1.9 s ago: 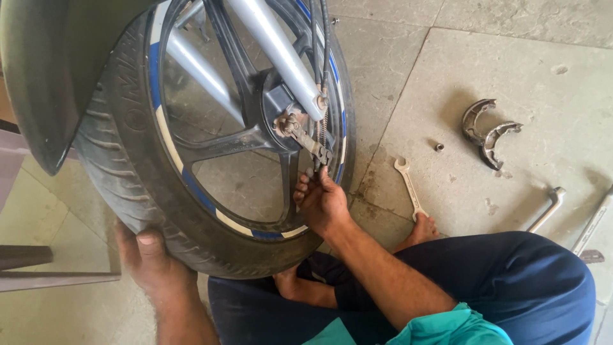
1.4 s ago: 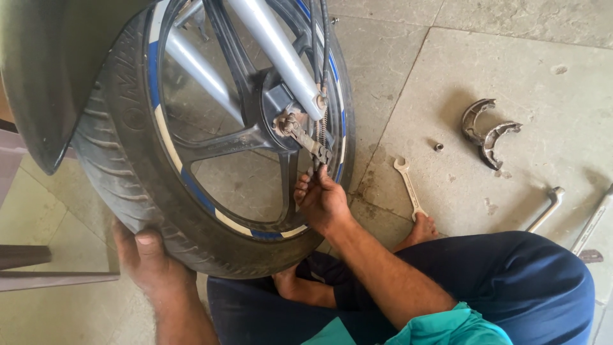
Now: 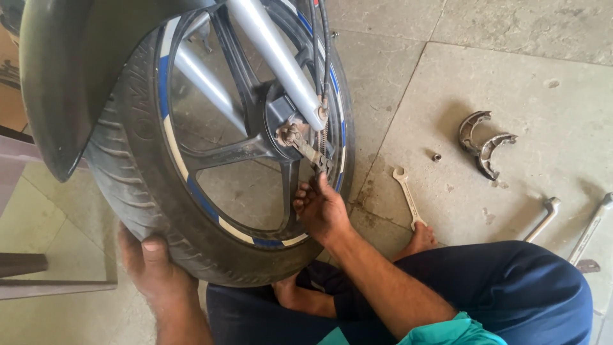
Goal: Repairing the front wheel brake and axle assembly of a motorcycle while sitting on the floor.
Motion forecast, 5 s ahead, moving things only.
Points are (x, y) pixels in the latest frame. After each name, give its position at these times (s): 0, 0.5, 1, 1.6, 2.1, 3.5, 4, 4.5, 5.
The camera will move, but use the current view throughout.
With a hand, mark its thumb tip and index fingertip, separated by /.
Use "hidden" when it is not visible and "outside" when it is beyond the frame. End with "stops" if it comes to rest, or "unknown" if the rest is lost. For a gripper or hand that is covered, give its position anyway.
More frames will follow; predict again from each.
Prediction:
left hand: (146, 246)/(131, 204) (146, 247)/(127, 204) (146, 246)/(126, 207) (146, 245)/(130, 205) (146, 247)/(123, 205) (147, 246)/(124, 209) (147, 248)/(122, 212) (148, 246)/(129, 209) (152, 250)/(128, 215)
right hand: (325, 171)/(312, 183) (327, 171)/(312, 180) (321, 174)/(313, 179) (326, 174)/(320, 183) (329, 175)/(318, 183) (332, 174)/(320, 185) (330, 168)/(310, 179) (329, 169)/(316, 178) (335, 165)/(320, 172)

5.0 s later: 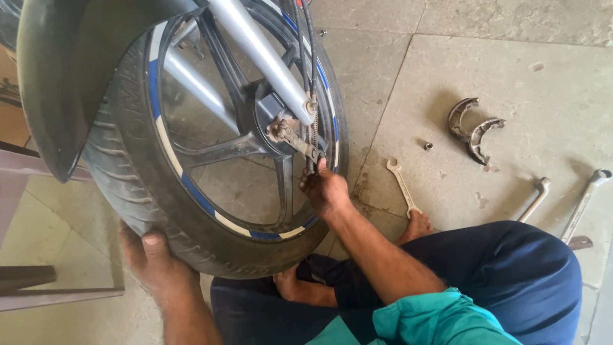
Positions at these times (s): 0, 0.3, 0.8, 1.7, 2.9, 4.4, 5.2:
left hand: (146, 236)/(124, 209) (152, 231)/(127, 208) (154, 226)/(114, 212) (152, 232)/(113, 210) stops
right hand: (324, 157)/(311, 164) (327, 165)/(309, 175) (325, 165)/(316, 174) (320, 166)/(318, 177) (324, 166)/(312, 176) (319, 163)/(302, 175) (321, 162)/(300, 173)

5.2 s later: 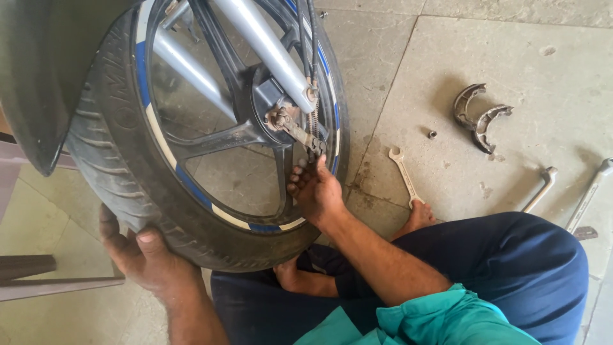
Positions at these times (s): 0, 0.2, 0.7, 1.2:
small metal brake adjuster nut: (312, 158) (311, 159) (311, 159) (295, 164)
right hand: (325, 154)/(304, 165) (313, 155)/(307, 164) (315, 155)/(299, 166) (411, 124)/(414, 117)

